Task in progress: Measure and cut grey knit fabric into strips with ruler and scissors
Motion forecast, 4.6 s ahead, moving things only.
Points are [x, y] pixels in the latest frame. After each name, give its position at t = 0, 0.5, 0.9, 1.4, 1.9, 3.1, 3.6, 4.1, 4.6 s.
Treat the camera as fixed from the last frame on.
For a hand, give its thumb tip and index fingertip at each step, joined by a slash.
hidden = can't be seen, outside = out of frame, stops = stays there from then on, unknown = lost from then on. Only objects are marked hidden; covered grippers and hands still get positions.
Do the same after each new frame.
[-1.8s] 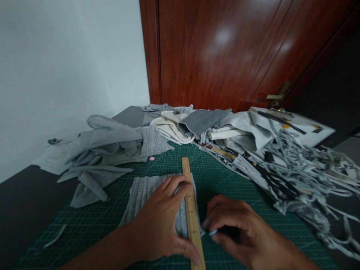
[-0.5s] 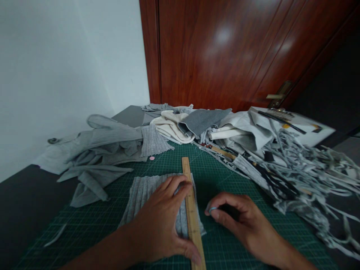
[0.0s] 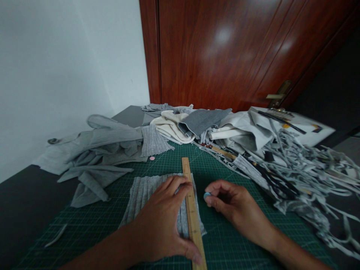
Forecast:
light blue tailor's chalk: [207, 196] [197, 176] [192, 173] [191, 174] [191, 175] [196, 184] [200, 225] [199, 207] [197, 199]
right hand: [205, 198]/[206, 197] [195, 177]/[197, 174] [193, 175]/[193, 172] [193, 176]/[194, 175] [194, 176]/[194, 177] [199, 188]/[200, 187] [209, 233]/[206, 229] [205, 214]/[202, 212] [202, 205]/[200, 203]

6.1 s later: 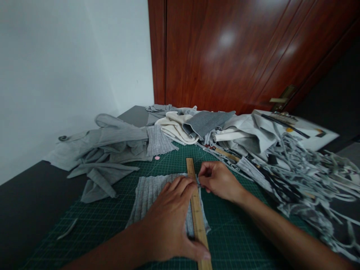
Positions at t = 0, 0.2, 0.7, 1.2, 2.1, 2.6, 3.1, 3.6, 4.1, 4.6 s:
wooden ruler: [196, 210] [196, 210] [196, 210] [196, 210] [196, 210] [198, 197] [214, 159] [218, 169] stops
light blue tailor's chalk: [199, 181] [198, 181] [201, 200] [214, 194] [236, 183] stops
grey ribbed knit fabric piece: [155, 196] [155, 196] [155, 196] [155, 196] [155, 196] [168, 215] [173, 213] [171, 216] [171, 214] [175, 214]
black tailor's scissors: [276, 184] [276, 184] [276, 184] [276, 184] [276, 184] [276, 184] [275, 182] [274, 180] [272, 171] [292, 165]
left hand: [213, 262]/[202, 189] [214, 263]/[202, 189] [213, 266]/[200, 187] [212, 264]/[202, 188] [183, 188]/[183, 168] [159, 186]/[158, 182] [160, 190]/[154, 193] [168, 188]/[162, 177] [184, 179]/[189, 170] [192, 185]/[194, 184]
right hand: [201, 184]/[201, 183] [201, 183]/[200, 183] [205, 198]/[204, 201] [217, 240]/[217, 244] [206, 206]/[213, 209] [222, 231]/[218, 233] [246, 156]/[238, 158] [285, 191]/[274, 185] [289, 184]/[268, 167] [314, 180]/[296, 168]

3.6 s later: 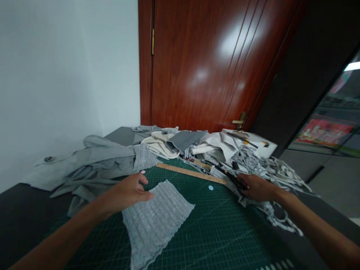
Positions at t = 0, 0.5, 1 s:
black tailor's scissors: [235, 181] [233, 175] [243, 167]
left hand: [153, 193]/[148, 187] [167, 187]/[171, 179] [173, 191]/[174, 190]
right hand: [244, 189]/[238, 186] [246, 183]/[233, 172] [258, 177]/[248, 170]

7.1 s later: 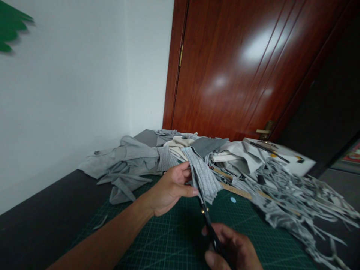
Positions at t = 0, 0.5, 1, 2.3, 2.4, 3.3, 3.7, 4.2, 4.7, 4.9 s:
grey ribbed knit fabric piece: [204, 177] [204, 176] [205, 178] [193, 151] [194, 153] [195, 158] [194, 157] [185, 154] [185, 158] [185, 158]
black tailor's scissors: hidden hidden hidden [199, 175] [198, 177] [197, 180] [195, 178] [193, 179] stops
left hand: [203, 196]/[205, 169] [203, 197]/[204, 167] [204, 199]/[204, 165] [194, 165]/[192, 144] [194, 167]/[192, 146] [194, 173]/[193, 150] [189, 160]/[190, 152] [179, 147]/[177, 148] stops

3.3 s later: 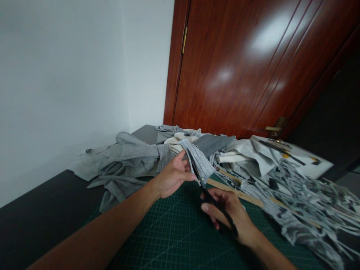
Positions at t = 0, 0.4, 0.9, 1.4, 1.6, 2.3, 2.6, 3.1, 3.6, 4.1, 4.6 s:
grey ribbed knit fabric piece: [200, 161] [200, 160] [189, 157] [189, 162] [189, 162] [191, 167] [189, 172] [189, 175] [190, 176] stops
thin grey knit fabric strip: hidden hidden hidden hidden hidden [177, 170] [181, 171] [184, 170] stops
left hand: [199, 180]/[198, 152] [194, 165]/[195, 154] [181, 148]/[179, 148] [183, 145]/[180, 149] [182, 146]/[180, 146] [184, 149]/[180, 151] [186, 150]/[181, 154] [188, 153]/[182, 155] [189, 154]/[184, 155] [186, 156]/[185, 156] [186, 157]/[185, 157]
right hand: [198, 209]/[201, 202] [196, 214]/[199, 203] [195, 219]/[197, 206] [196, 224]/[196, 207] [194, 225]/[196, 207] [197, 228]/[195, 208] [198, 226]/[196, 207] [195, 225]/[197, 208] [194, 221]/[198, 207] [196, 227]/[197, 207] [200, 221]/[195, 205]

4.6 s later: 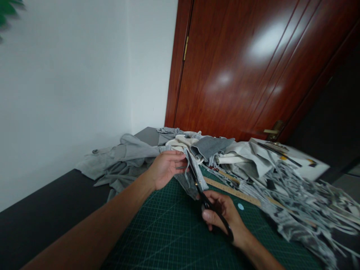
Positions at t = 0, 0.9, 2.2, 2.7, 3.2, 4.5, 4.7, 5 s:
grey ribbed knit fabric piece: [192, 176] [193, 178] [194, 181] [194, 181] [186, 179] [189, 169] [196, 165] [202, 173]
black tailor's scissors: [199, 186] [199, 186] [199, 186] [198, 186] [222, 170] [226, 176] [223, 178] [226, 176]
thin grey knit fabric strip: [186, 170] [188, 171] [183, 175] [181, 176] [158, 212] [155, 218] stops
left hand: [187, 157]/[187, 156] [189, 158]/[189, 158] [187, 163]/[190, 161] [183, 162]/[186, 160] [183, 191]/[185, 188] [191, 161]/[188, 157] [189, 152]/[195, 155] [193, 153]/[203, 155]
right hand: [200, 215]/[196, 202] [199, 217]/[198, 204] [195, 219]/[198, 205] [196, 224]/[198, 206] [217, 193]/[217, 187] [218, 179]/[219, 183] [216, 179]/[213, 183] [224, 177]/[220, 186]

